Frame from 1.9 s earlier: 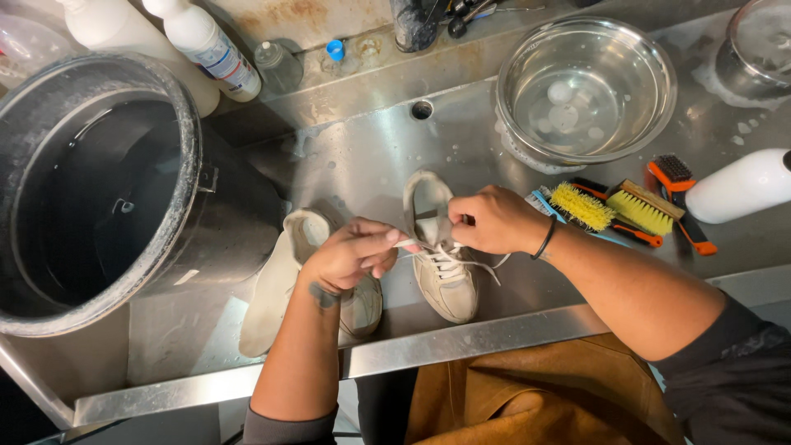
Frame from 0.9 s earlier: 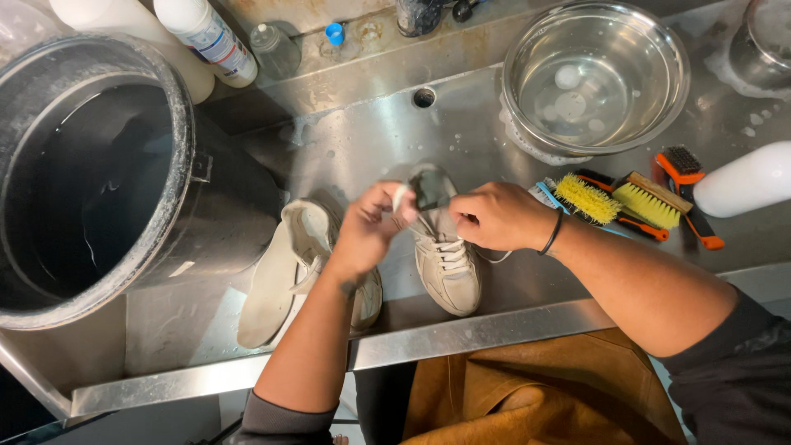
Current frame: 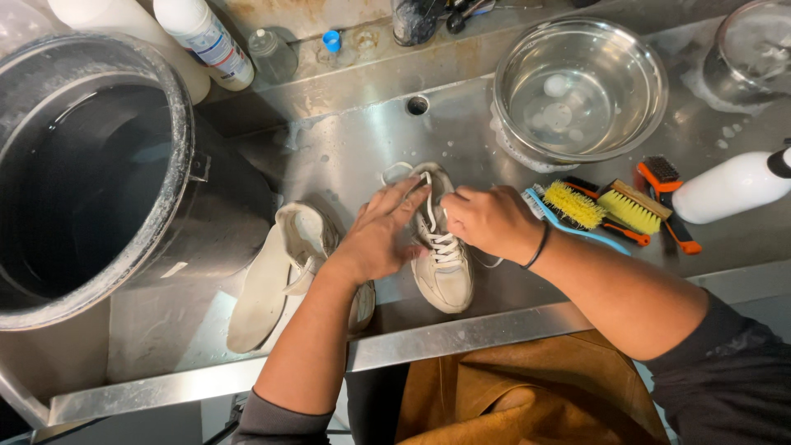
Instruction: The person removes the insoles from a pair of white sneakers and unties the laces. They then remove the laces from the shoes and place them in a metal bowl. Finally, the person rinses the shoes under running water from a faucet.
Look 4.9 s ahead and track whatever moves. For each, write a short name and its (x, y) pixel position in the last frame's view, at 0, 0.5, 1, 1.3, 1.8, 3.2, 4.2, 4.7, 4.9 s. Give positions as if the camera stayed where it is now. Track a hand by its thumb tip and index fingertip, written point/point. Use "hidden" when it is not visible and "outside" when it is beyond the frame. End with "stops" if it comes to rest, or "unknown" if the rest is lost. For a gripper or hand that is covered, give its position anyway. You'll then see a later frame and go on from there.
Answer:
white shoelace: (444, 244) (445, 239) (440, 237) (438, 245) (435, 255) (440, 258) (426, 253) (427, 253) (427, 263)
left hand: (421, 255)/(429, 187) (447, 268)/(429, 222) (443, 268)/(428, 222) (443, 273)/(425, 231) (436, 276)/(419, 245) (438, 277)/(418, 244) (431, 277)/(421, 227) (433, 283)/(422, 220) (428, 272)/(416, 222)
right hand: (453, 212)/(461, 216) (452, 232)/(456, 235) (448, 253)/(453, 255) (459, 258)/(455, 258) (453, 290)/(468, 280) (442, 252)/(465, 247) (423, 249)/(437, 250) (420, 253)/(435, 253) (430, 265)/(438, 268)

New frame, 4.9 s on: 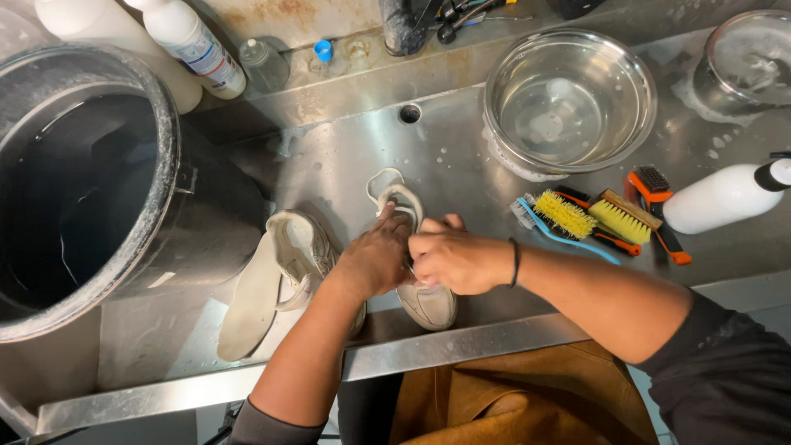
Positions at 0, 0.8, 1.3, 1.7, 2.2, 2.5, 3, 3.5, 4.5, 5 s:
white shoelace: (417, 274) (419, 265) (421, 267) (425, 264) (414, 261) (424, 267) (398, 264) (423, 261) (419, 274) (423, 273)
left hand: (417, 283)/(407, 232) (413, 267)/(405, 266) (402, 264)/(413, 251) (407, 264)/(412, 260) (360, 221)/(382, 264) (399, 271)/(392, 268) (346, 238)/(357, 267) (394, 253)/(406, 223) (425, 284)/(411, 254) (430, 289)/(416, 255)
right hand: (420, 277)/(428, 279) (410, 281)/(426, 262) (422, 270)/(428, 270) (431, 290)/(412, 234) (437, 259)/(438, 249) (452, 238)/(433, 251) (449, 240)/(434, 256) (427, 247)/(419, 236) (423, 266)/(435, 271) (432, 275)/(444, 273)

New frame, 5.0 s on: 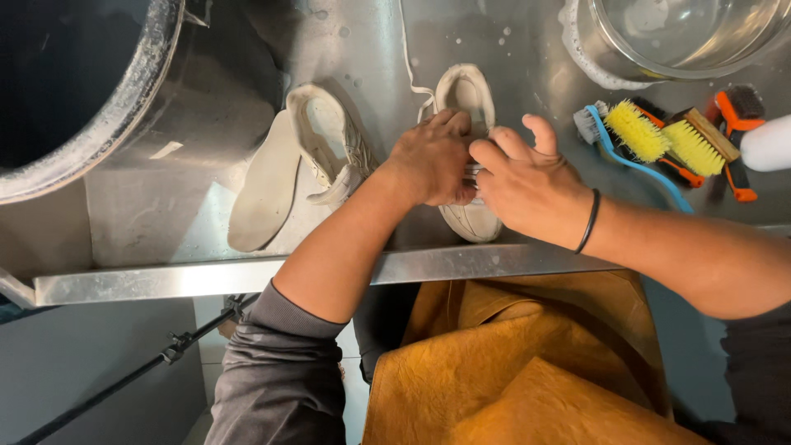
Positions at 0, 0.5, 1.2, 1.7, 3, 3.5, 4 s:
left hand: (472, 198)/(460, 159) (465, 197)/(458, 166) (461, 193)/(454, 168) (463, 193)/(452, 172) (471, 217)/(468, 148) (468, 179)/(462, 160) (466, 196)/(453, 199)
right hand: (483, 182)/(498, 182) (499, 193)/(502, 198) (523, 237)/(548, 229) (501, 176)/(512, 170) (476, 176)/(487, 179) (495, 177)/(508, 180) (492, 165)/(494, 164)

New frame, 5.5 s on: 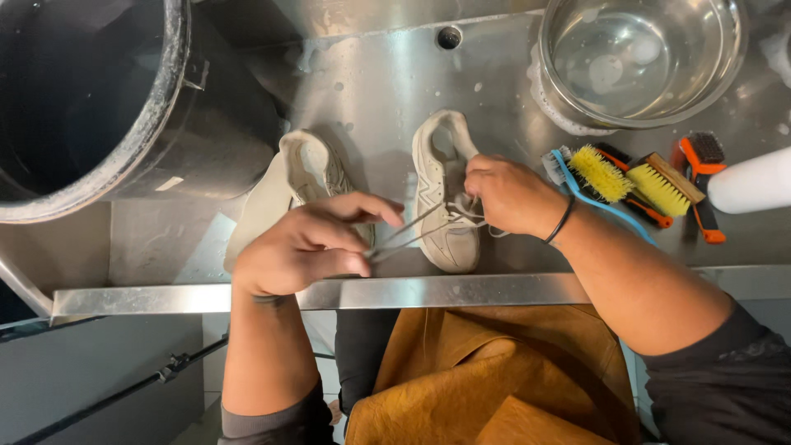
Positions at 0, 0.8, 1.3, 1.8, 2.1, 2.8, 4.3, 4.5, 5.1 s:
white shoelace: (439, 218) (427, 201) (440, 210) (455, 216) (455, 218) (461, 224) (484, 207) (470, 219) (480, 204)
left hand: (368, 261)/(366, 274) (364, 195)/(324, 197) (399, 148)/(370, 109) (449, 242)/(440, 192) (460, 251)/(446, 192) (456, 248)/(446, 196) (454, 243)/(445, 197) (452, 244)/(443, 199) (435, 239)/(443, 210)
right hand: (478, 187)/(477, 199) (474, 195)/(480, 204) (467, 229)/(480, 216) (465, 205)/(469, 207) (457, 217)/(471, 221) (480, 254)/(478, 245) (575, 167)/(557, 205) (471, 203)/(482, 191) (520, 186)/(512, 200)

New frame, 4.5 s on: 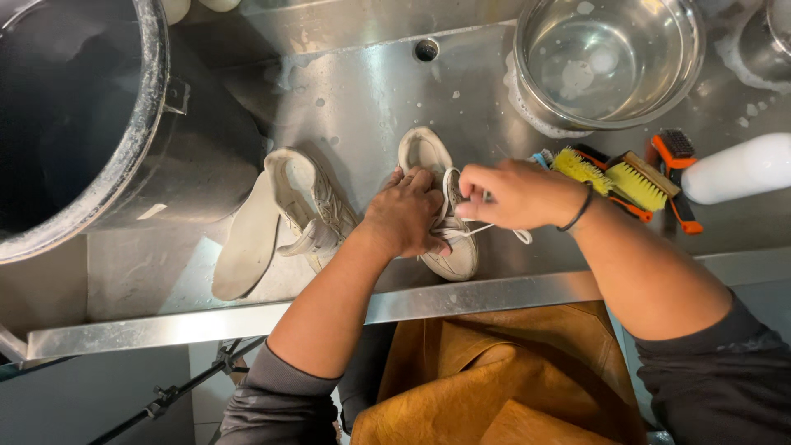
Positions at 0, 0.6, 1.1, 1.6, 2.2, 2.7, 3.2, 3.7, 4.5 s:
white shoelace: (463, 226) (474, 212) (463, 197) (453, 226) (463, 219) (440, 226) (448, 218) (445, 217) (444, 226)
left hand: (446, 252)/(434, 208) (429, 249)/(435, 219) (442, 254)/(439, 197) (438, 214)/(428, 169) (441, 229)/(439, 223) (441, 221)/(441, 215) (412, 180)/(418, 157) (438, 223)/(443, 208) (440, 222)/(432, 235)
right hand: (464, 210)/(473, 198) (512, 192)/(504, 206) (439, 228)/(452, 225) (460, 245)/(459, 237) (514, 131)/(482, 87) (448, 211)/(449, 209) (439, 223)/(444, 219) (434, 213)/(432, 215) (448, 204)/(442, 199)

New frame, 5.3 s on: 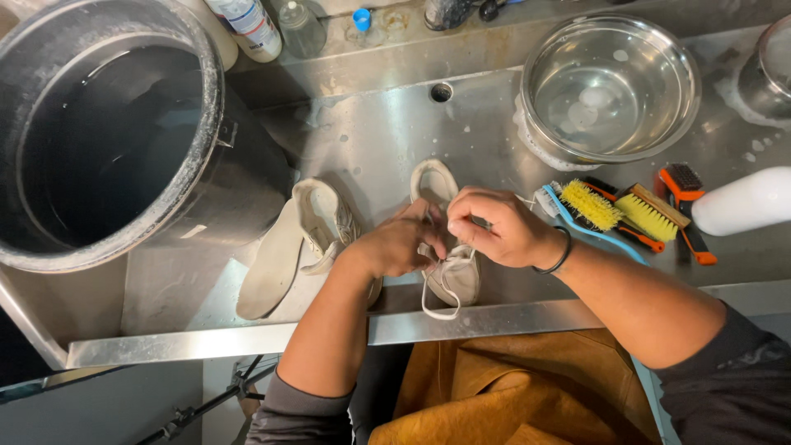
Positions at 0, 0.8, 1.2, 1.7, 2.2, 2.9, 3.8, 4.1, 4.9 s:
off-white sneaker: (444, 235) (445, 233) (444, 236) (447, 233) (448, 236) (448, 237) (448, 236) (446, 235) (462, 228)
white shoelace: (447, 269) (430, 268) (444, 265) (455, 237) (444, 253) (456, 255) (497, 227) (509, 241) (447, 202)
left hand: (433, 267)/(443, 256) (415, 273)/(412, 279) (445, 241)/(437, 230) (447, 258)/(450, 255) (429, 208)/(436, 211) (458, 283)/(468, 204) (489, 271)/(502, 223) (510, 287)/(499, 206) (462, 271)/(482, 210)
right hand: (450, 225)/(448, 228) (465, 234)/(450, 234) (436, 259)/(432, 254) (463, 196)/(463, 191) (468, 248)/(474, 245) (472, 269)/(483, 262) (526, 187)/(529, 195) (570, 176)/(555, 185) (457, 217)/(455, 240)

